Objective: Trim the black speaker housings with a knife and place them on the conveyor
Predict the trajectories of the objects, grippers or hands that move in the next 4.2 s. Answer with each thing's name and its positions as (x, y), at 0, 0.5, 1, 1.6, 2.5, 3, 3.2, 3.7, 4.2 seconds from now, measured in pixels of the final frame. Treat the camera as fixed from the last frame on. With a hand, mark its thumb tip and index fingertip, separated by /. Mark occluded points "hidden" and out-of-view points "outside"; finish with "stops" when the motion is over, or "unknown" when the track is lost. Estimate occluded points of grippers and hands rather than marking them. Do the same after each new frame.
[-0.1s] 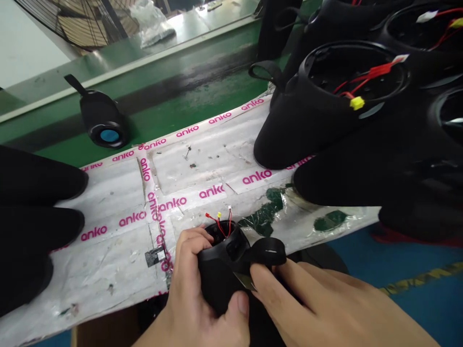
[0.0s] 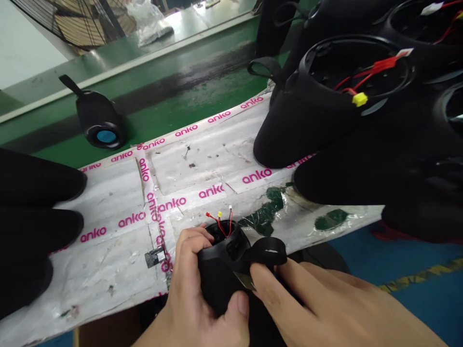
black speaker housing: (226, 280) (225, 272) (230, 275) (229, 289) (227, 282) (239, 278) (242, 267) (245, 259) (256, 267)
blue-handled knife: hidden hidden (269, 259) (268, 263) (261, 263) (284, 269) (290, 249) (299, 257) (293, 260)
left hand: (239, 279)/(217, 249) (247, 282)/(216, 237) (231, 283)/(216, 227) (227, 279)/(215, 237) (227, 269)/(210, 234) (223, 263)/(205, 241) (232, 269)/(213, 208) (243, 258)/(230, 212) (256, 277)/(267, 234)

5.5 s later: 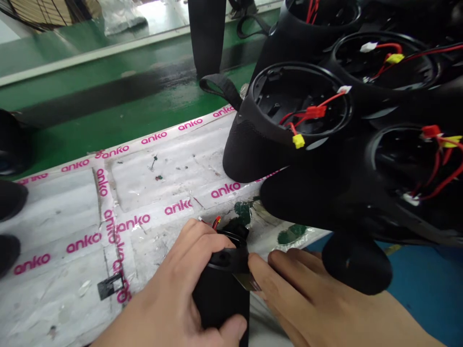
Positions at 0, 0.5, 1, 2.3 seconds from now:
black speaker housing: (223, 289) (227, 286) (226, 300) (231, 292)
left hand: (223, 308)/(237, 254) (231, 303)/(240, 251) (230, 297)/(241, 252) (236, 302)/(243, 265)

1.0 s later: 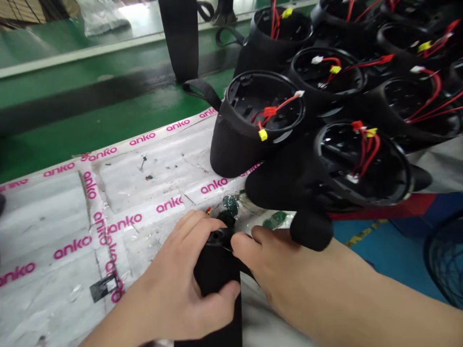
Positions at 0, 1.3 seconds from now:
left hand: (220, 280)/(228, 239) (226, 283)/(231, 250)
right hand: (283, 276)/(259, 273) (262, 267)/(250, 267)

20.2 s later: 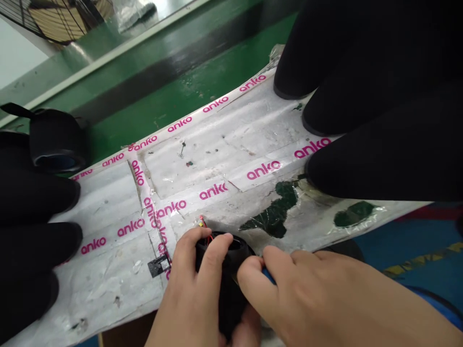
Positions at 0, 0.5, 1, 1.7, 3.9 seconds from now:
black speaker housing: (230, 281) (236, 296) (214, 308) (213, 314) (214, 304)
blue-handled knife: (266, 276) (286, 284) (310, 294) (261, 302) (291, 292)
left hand: (232, 299)/(231, 237) (248, 306)/(246, 255) (226, 295)/(199, 236) (245, 330)/(207, 263) (219, 300)/(198, 250)

